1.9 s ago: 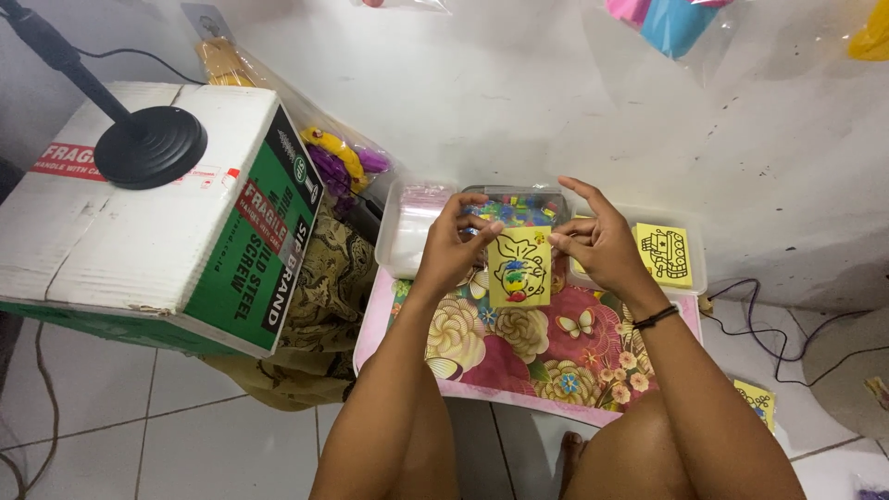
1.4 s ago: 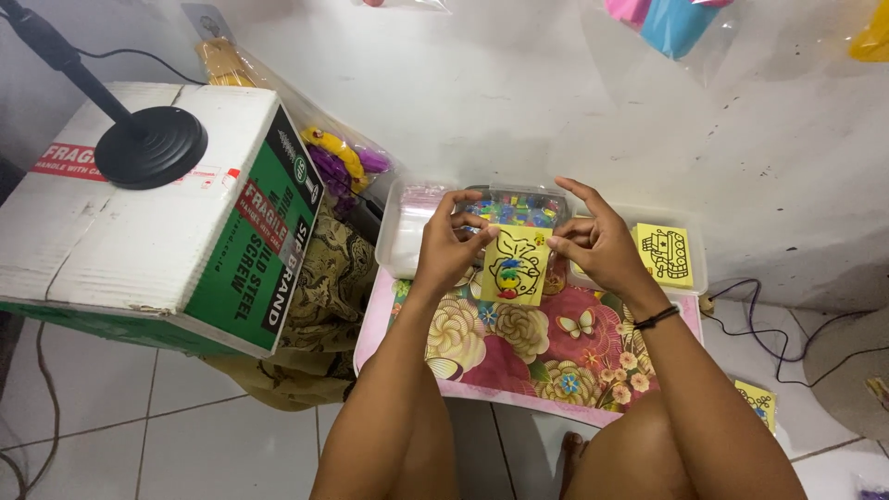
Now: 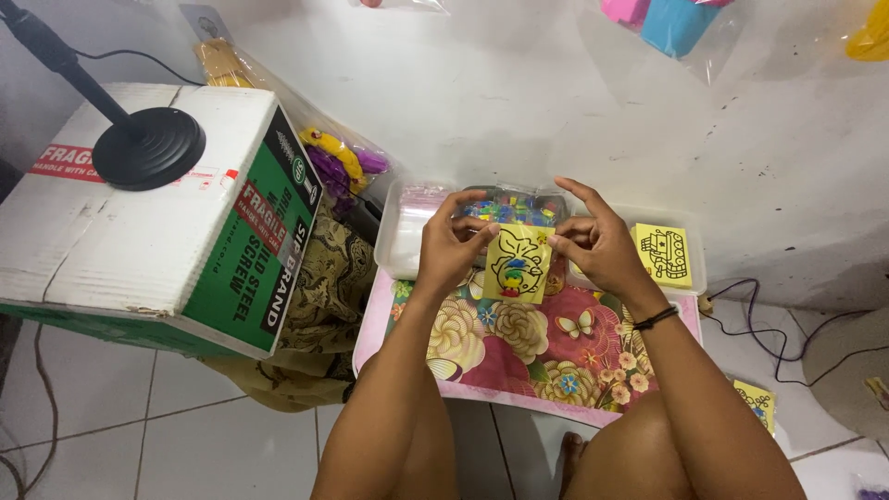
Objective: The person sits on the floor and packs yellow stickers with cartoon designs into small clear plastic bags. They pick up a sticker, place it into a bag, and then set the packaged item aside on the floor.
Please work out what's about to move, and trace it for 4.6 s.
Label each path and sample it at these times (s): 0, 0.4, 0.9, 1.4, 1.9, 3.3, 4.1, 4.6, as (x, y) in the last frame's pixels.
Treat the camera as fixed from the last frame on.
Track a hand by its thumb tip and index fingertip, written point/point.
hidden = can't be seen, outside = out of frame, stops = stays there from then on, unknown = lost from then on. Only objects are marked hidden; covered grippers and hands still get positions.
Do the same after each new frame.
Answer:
left hand: (498, 229)/(484, 195) (502, 232)/(481, 196) (493, 224)/(480, 196) (495, 224)/(483, 211) (494, 223)/(481, 209) (491, 231)/(491, 233) (508, 259)/(496, 268) (505, 246)/(502, 232)
right hand: (556, 241)/(561, 178) (554, 242)/(558, 179) (560, 231)/(566, 174) (558, 232)/(553, 197) (556, 235)/(546, 221) (560, 236)/(551, 234) (566, 225)/(559, 221) (557, 234)/(550, 234)

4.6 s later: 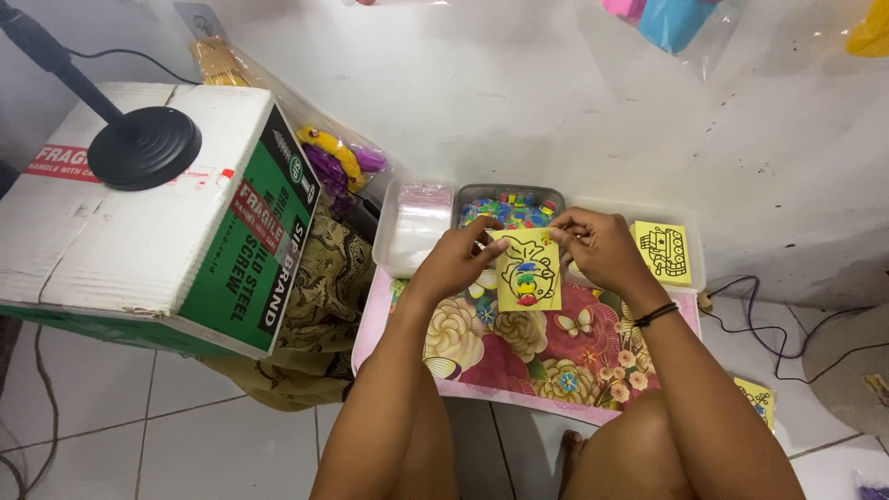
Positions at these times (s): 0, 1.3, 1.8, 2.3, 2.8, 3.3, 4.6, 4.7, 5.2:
yellow fish sticker in clear bag: (528, 268) (525, 309) (515, 298) (517, 293) (515, 278) (527, 267) (582, 308) (583, 312) (565, 327)
left hand: (504, 244)/(500, 230) (514, 277)/(512, 270) (501, 267)/(497, 269) (498, 256)/(494, 270) (490, 240)/(485, 260) (488, 231)/(488, 257) (537, 286)/(533, 276) (539, 290)/(534, 280) (524, 309)/(525, 295)
right hand: (555, 231)/(549, 231) (536, 265)/(530, 279) (549, 267)/(542, 280) (551, 262)/(542, 275) (542, 264)/(549, 258) (549, 233)/(549, 242) (598, 280)/(605, 269) (597, 283)/(605, 273) (580, 303)/(586, 299)

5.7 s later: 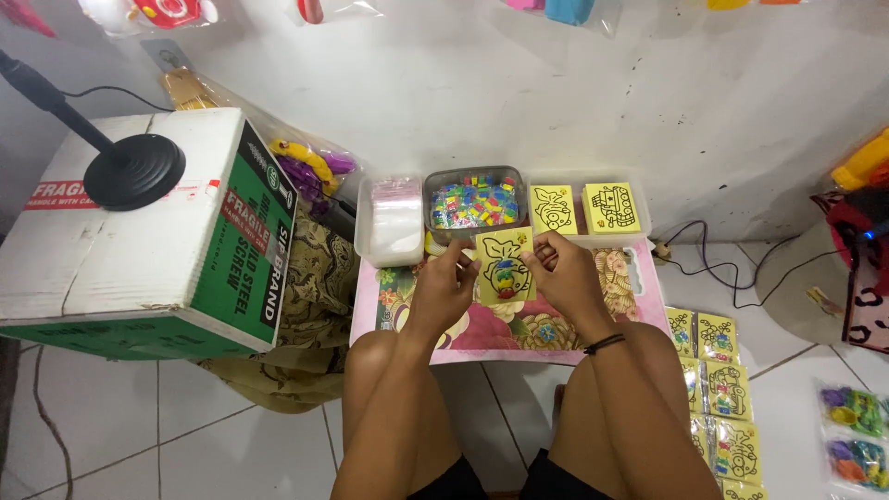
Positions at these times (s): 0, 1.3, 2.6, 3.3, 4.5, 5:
yellow fish sticker in clear bag: (506, 265) (742, 455) (724, 474) stops
left hand: (474, 265)/(475, 251) (496, 276)/(497, 247) (482, 285)/(485, 261) (479, 287)/(482, 262) (483, 286)/(484, 260) (496, 254)/(495, 236)
right hand: (527, 257)/(531, 256) (746, 474)/(740, 471) (670, 419)/(686, 408) (665, 425)/(671, 404) (720, 420)/(717, 408) (784, 304)/(780, 296)

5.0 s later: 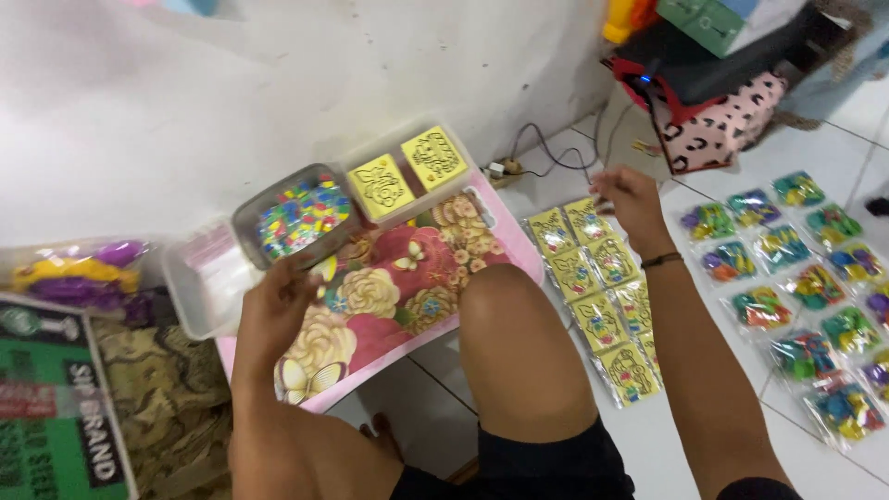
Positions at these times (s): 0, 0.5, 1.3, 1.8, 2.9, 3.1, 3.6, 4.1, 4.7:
small empty clear plastic bag: hidden hidden hidden (185, 277) (291, 236) (284, 246) (283, 257) (290, 262) (292, 264)
left hand: (322, 281)/(314, 260) (219, 280)/(214, 273) (250, 290)/(250, 279) (206, 284)/(206, 268) (252, 256)/(222, 225) (270, 261)/(246, 230) (277, 278)/(271, 269) (286, 278)/(283, 268) (291, 297)/(285, 287)
right hand: (599, 184)/(593, 177) (326, 272)/(348, 276) (334, 338)/(365, 324) (302, 316)/(341, 306) (296, 219)/(284, 212) (292, 236)/(283, 232) (289, 242)/(281, 233) (305, 250)/(294, 250) (298, 240)/(304, 244)

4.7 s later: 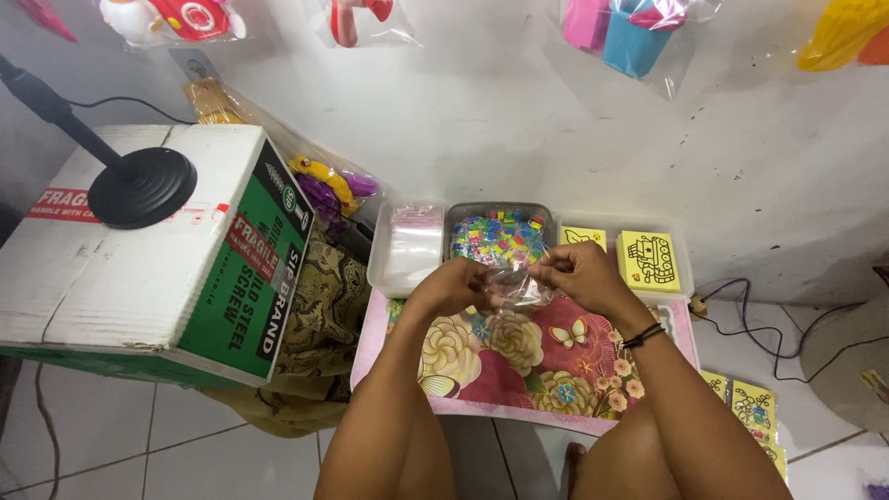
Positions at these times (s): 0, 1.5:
small empty clear plastic bag: (515, 285) (505, 260)
left hand: (496, 309)/(494, 297) (487, 287)/(484, 279)
right hand: (536, 271)/(536, 276) (591, 264)/(610, 280)

